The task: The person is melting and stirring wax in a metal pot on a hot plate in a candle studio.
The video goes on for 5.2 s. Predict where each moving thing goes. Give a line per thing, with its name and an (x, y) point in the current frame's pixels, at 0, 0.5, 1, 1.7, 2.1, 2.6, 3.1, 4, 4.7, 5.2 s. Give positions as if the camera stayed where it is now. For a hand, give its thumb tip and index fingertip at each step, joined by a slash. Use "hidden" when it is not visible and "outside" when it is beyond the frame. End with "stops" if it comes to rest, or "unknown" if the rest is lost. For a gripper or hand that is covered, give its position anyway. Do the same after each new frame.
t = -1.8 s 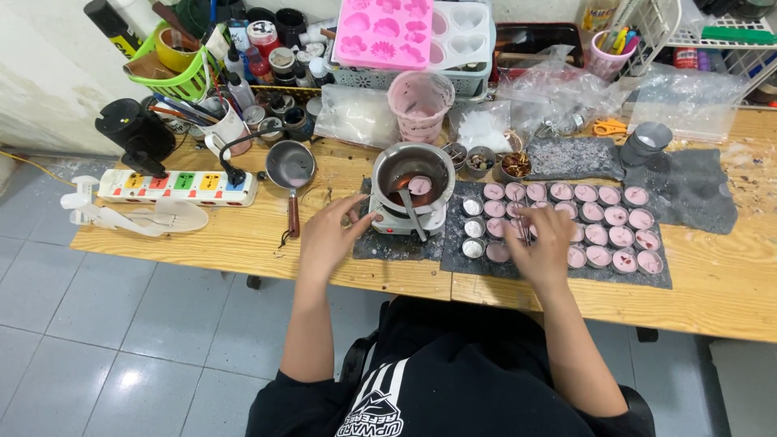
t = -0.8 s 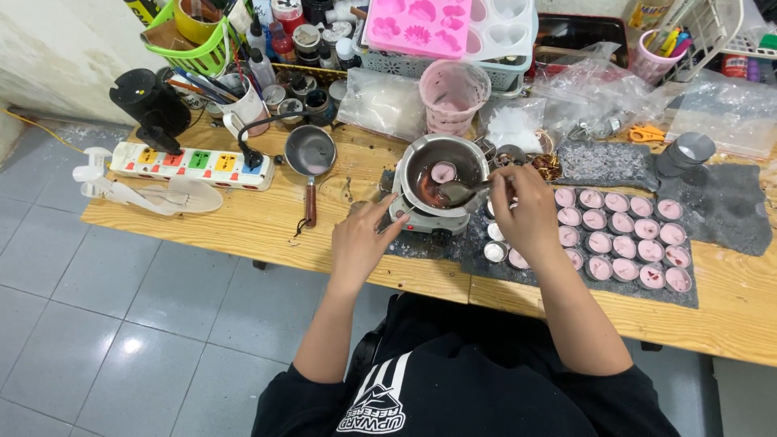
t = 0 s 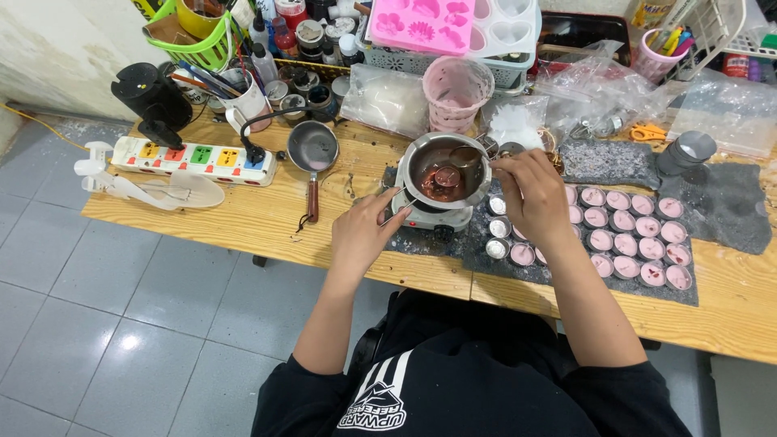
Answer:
metal spoon: (478, 158) (470, 175) (460, 171) (463, 177) (459, 172) (463, 168) (454, 181) (457, 176) (461, 179) (466, 186)
right hand: (499, 170)/(497, 163) (490, 178)/(488, 173) (481, 174)/(477, 169) (481, 188)/(476, 180) (475, 193)/(467, 181) (478, 182)/(475, 175) (468, 193)/(466, 183) (476, 190)/(471, 182) (473, 187)/(471, 180) (479, 191)/(473, 187)

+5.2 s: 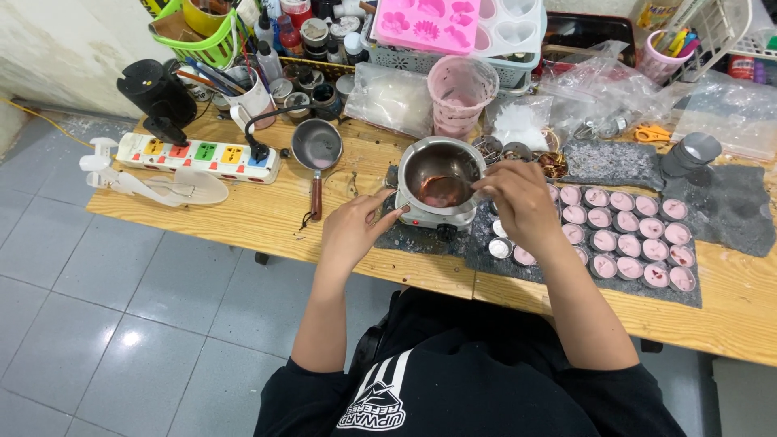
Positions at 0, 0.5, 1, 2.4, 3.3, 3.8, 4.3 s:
metal spoon: (467, 187) (464, 183) (471, 168) (462, 168) (457, 176) (467, 184) (469, 178)
right hand: (480, 192)/(475, 187) (483, 182)/(482, 179) (503, 172)/(497, 170) (483, 183)/(480, 176) (475, 186)/(474, 179) (485, 185)/(480, 185) (489, 181)/(485, 175)

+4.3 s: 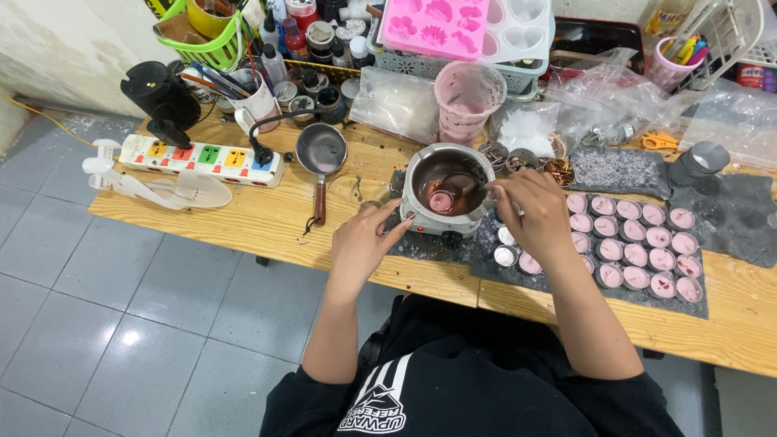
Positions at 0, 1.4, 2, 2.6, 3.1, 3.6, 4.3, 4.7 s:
metal tweezers: hidden (559, 226) (562, 173) (465, 173) (474, 167) (472, 165) (475, 186) (496, 213)
aluminium tealight cup: (441, 202) (442, 185) (442, 185) (441, 187) (446, 184) (447, 186) (450, 188) (466, 201)
pink wax disc: (441, 202) (442, 185) (442, 185) (441, 187) (441, 184) (437, 203) stops
right hand: (496, 191)/(493, 185) (556, 240)/(577, 245) (570, 185)/(574, 172) (468, 177)/(472, 171) (486, 173)/(484, 166) (480, 173)/(486, 163) (509, 196)/(496, 194) (515, 228)/(513, 222)

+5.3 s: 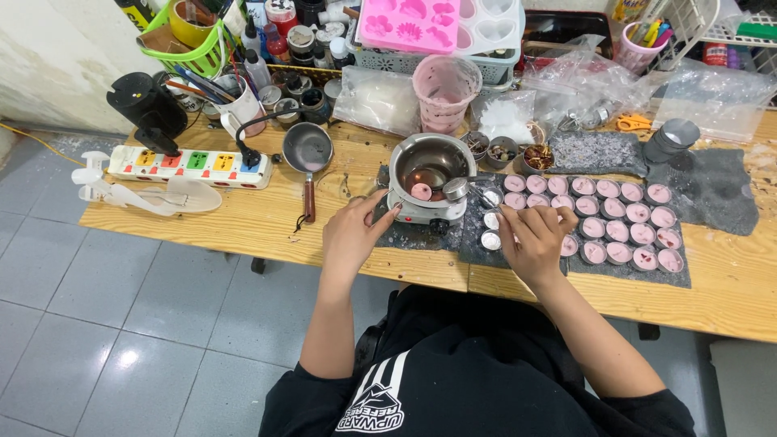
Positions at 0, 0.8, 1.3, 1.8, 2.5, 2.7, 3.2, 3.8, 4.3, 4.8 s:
metal spoon: (467, 181) (467, 181) (467, 181) (467, 181) (467, 181) (467, 181) (467, 181) (455, 180) (464, 177) (472, 162)
metal tweezers: (484, 200) (484, 201) (508, 160) (525, 159) (548, 175) (541, 205) hidden hidden hidden hidden
aluminium tealight cup: (455, 189) (453, 192) (475, 160) (498, 170) (495, 180) stops
pink wax disc: (421, 191) (421, 191) (421, 191) (421, 191) (421, 191) (421, 191) (421, 191) (423, 192) (433, 176) (442, 186)
right hand: (500, 215)/(503, 208) (501, 216)/(502, 209) (525, 171)/(531, 168) (535, 170)/(537, 169) (549, 194)/(552, 185) (537, 215)/(544, 198) (504, 207)/(514, 179) (473, 182)/(468, 175) (486, 170)/(481, 170) (514, 149)/(501, 153)

